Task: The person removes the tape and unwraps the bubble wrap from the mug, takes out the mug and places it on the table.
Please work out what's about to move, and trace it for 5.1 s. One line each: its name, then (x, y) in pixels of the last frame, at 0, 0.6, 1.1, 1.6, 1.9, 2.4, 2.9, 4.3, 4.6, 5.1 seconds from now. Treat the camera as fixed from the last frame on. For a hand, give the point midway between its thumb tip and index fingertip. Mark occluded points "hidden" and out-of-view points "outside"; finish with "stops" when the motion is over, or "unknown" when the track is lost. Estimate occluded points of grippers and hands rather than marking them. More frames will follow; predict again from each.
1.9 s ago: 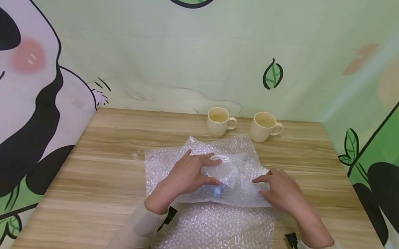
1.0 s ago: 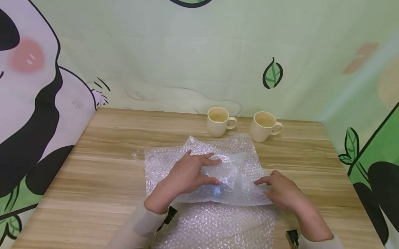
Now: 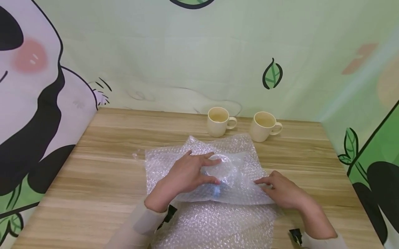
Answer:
left hand: (217, 168) (216, 167) (215, 166) (215, 162) (215, 160) (211, 159) (205, 152) (198, 142) (197, 140) (195, 144)
right hand: (251, 180) (251, 175) (241, 160) (232, 158) (232, 157) (233, 155) (233, 151) (232, 143) (231, 143) (235, 148)

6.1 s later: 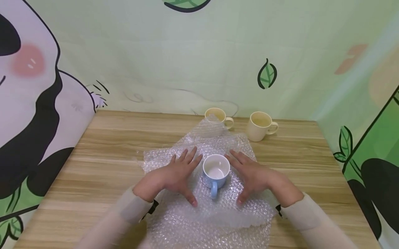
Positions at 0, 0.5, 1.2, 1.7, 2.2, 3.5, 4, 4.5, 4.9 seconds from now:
right hand: (227, 174) (228, 180) (229, 181) (229, 182) (229, 182) (229, 184) (229, 185) (230, 184) (230, 179)

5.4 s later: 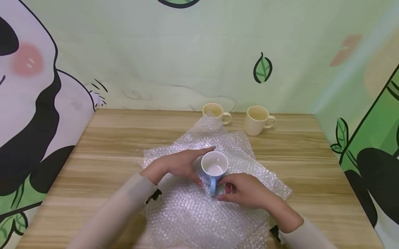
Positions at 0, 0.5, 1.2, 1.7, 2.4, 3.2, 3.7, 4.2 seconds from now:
blue mug with white interior: (214, 170) (214, 170) (214, 166) (209, 157) (201, 149) (184, 135) (175, 122) (169, 115)
left hand: (206, 163) (211, 169) (211, 166) (208, 158) (199, 148) (183, 134) (176, 123) (170, 116)
right hand: (215, 189) (209, 192) (212, 188) (216, 179) (212, 161) (200, 141) (193, 128) (187, 122)

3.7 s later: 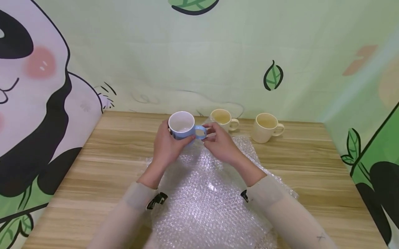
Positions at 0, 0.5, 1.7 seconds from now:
blue mug with white interior: (182, 127) (177, 119) (171, 119)
left hand: (183, 128) (177, 120) (172, 120)
right hand: (201, 134) (194, 127) (184, 124)

